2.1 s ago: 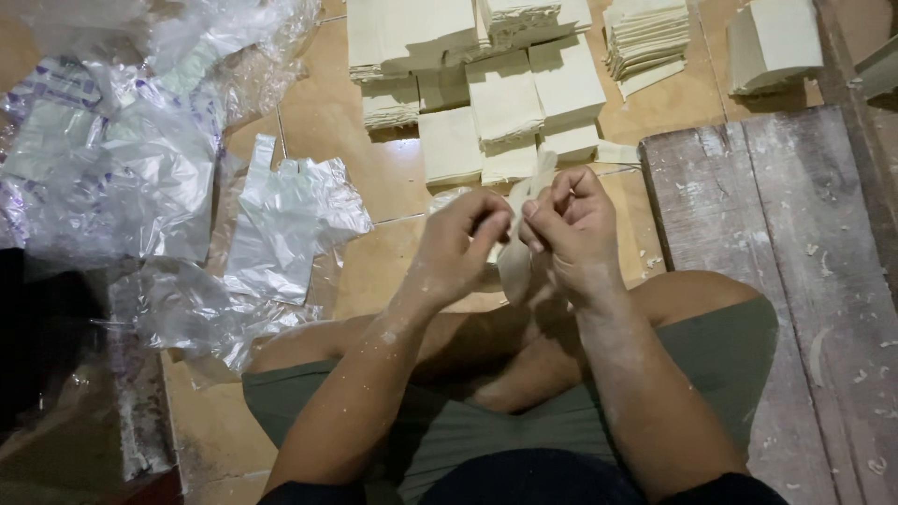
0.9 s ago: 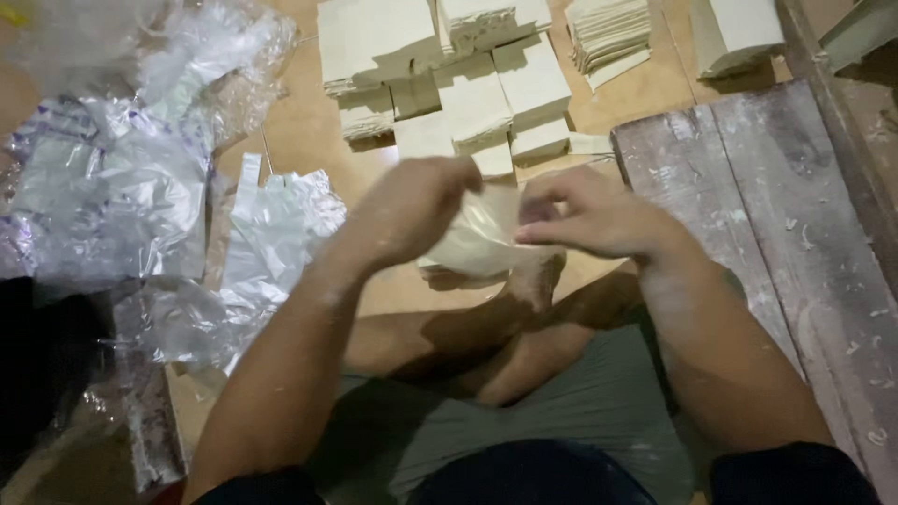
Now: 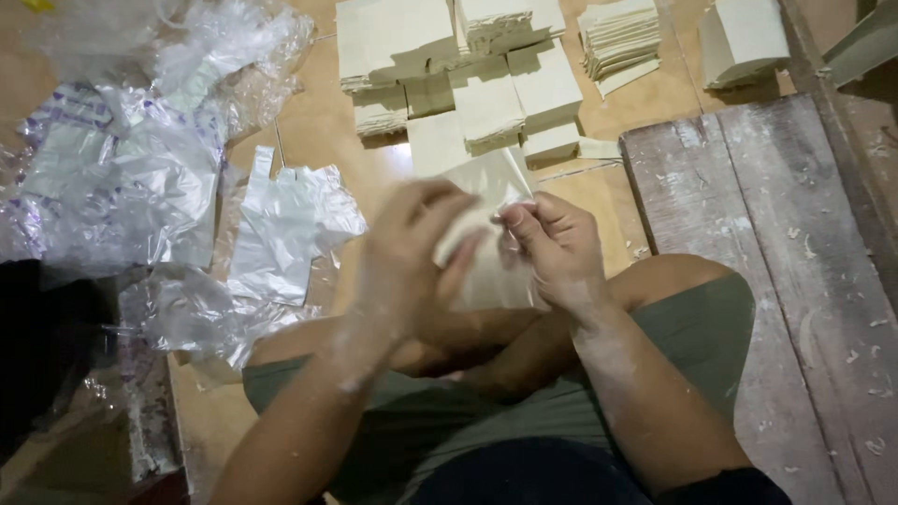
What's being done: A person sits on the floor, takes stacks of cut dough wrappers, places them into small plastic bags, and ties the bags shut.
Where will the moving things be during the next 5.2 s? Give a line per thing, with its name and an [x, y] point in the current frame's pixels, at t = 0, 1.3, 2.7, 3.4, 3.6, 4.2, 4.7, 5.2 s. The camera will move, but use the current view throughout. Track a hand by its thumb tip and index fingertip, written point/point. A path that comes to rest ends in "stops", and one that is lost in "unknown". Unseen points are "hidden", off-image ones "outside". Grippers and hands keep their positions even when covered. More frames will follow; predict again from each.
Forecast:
small clear plastic bag: [488, 231] [487, 231] [524, 209] [516, 214] [528, 239] [519, 225] [440, 182] [442, 219]
stack of square dough wrappers: [438, 143] [438, 143] [437, 140] [395, 188] [437, 206] [508, 265] [441, 208] [450, 213]
left hand: [476, 225]/[472, 197] [460, 223]/[451, 209] [446, 146]/[422, 141] [374, 207]/[351, 156] [459, 247]/[391, 197] [481, 286]/[542, 255] [412, 190]/[394, 164] [393, 214]/[399, 195]
right hand: [509, 198]/[507, 226] [542, 227]/[532, 206] [555, 172]/[562, 171] [539, 168]/[537, 180] [531, 164]/[522, 182] [533, 177]/[521, 204] [506, 216]/[508, 225] [464, 287]/[458, 302]

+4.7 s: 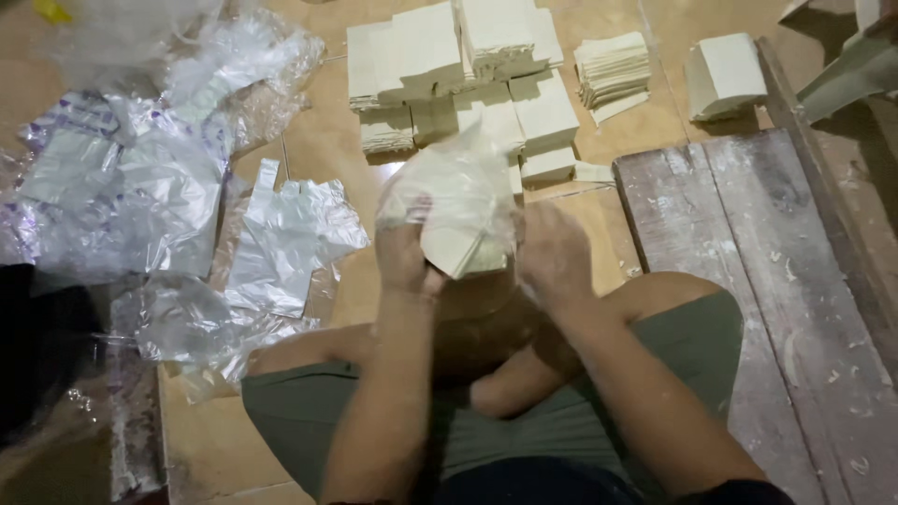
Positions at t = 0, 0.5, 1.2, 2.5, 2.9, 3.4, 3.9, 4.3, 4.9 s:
small clear plastic bag: [456, 189] [453, 226] [460, 230] [462, 257] [468, 255] [452, 233] [463, 231] [448, 230] [464, 237]
stack of square dough wrappers: [457, 213] [457, 222] [460, 233] [463, 266] [468, 258] [452, 236] [463, 234] [448, 233] [464, 245]
left hand: [430, 196]/[413, 171] [403, 221]/[408, 204] [440, 216]/[442, 208] [459, 220]/[457, 201] [460, 222]/[453, 224] [459, 188]/[458, 201] [428, 252]/[438, 198] [459, 257]/[445, 199] [467, 225]/[446, 200]
right hand: [517, 224]/[517, 232] [478, 287]/[471, 302] [480, 254]/[468, 275] [453, 220]/[446, 170] [471, 215]/[468, 199] [466, 200]/[457, 189] [506, 193]/[504, 186] [467, 204]/[466, 209] [483, 199]/[479, 205]

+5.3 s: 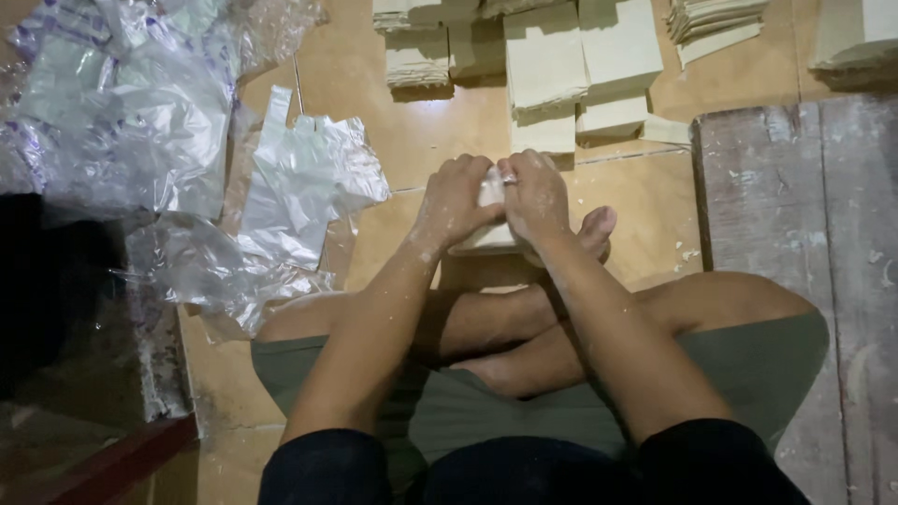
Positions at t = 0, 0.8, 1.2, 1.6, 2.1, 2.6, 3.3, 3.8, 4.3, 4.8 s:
small clear plastic bag: [490, 210] [503, 202] [524, 208] [522, 201] [506, 206] [504, 206] [477, 212] [422, 209] [430, 229] [430, 229]
stack of square dough wrappers: [490, 219] [503, 209] [522, 215] [521, 207] [505, 213] [504, 213] [479, 217] [430, 214] [437, 231] [437, 231]
translucent plastic bag with handles: [289, 187] [289, 187] [289, 187] [289, 187] [289, 187] [289, 187] [289, 187] [296, 171] [253, 208] [293, 168]
left hand: [511, 208]/[491, 173] [454, 168]/[453, 173] [506, 173]/[510, 169] [495, 164]/[494, 161] [492, 154]/[497, 166] [495, 188]/[476, 163] [478, 192]/[440, 165] [334, 206]/[321, 191] [232, 161]/[240, 166] [302, 200]/[304, 204]
right hand: [502, 163]/[508, 180] [542, 168]/[552, 168] [514, 172]/[490, 134] [504, 163]/[490, 123] [501, 168]/[496, 152] [525, 154]/[531, 160] [523, 172]/[537, 150] [458, 203]/[471, 164] [456, 204]/[471, 158] [465, 213]/[480, 167]

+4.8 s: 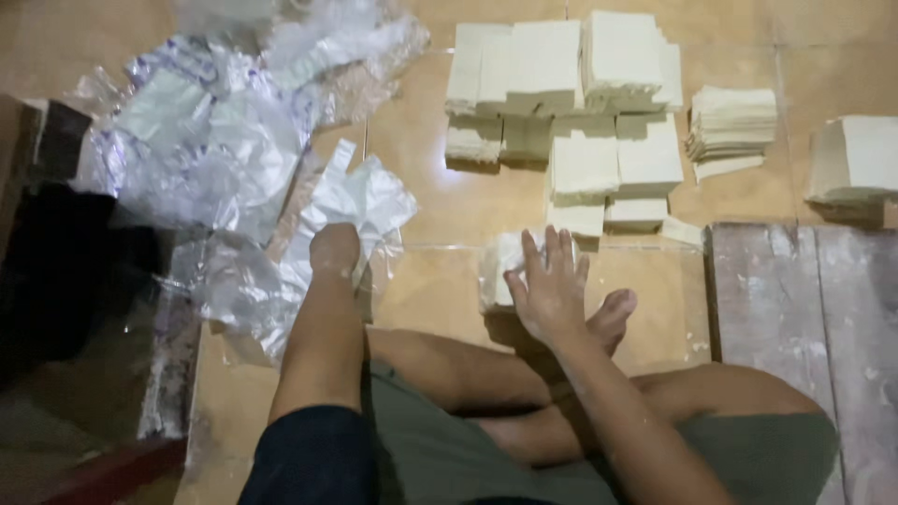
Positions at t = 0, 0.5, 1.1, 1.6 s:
translucent plastic bag with handles: [344, 210] [282, 143] [487, 321] [539, 355]
left hand: [346, 239]/[346, 244] [226, 130]/[237, 136] [489, 230]/[500, 233] [549, 327]/[536, 295]
right hand: [507, 273]/[525, 235] [488, 251]/[507, 203] [520, 288]/[528, 290] [524, 287]/[526, 314]

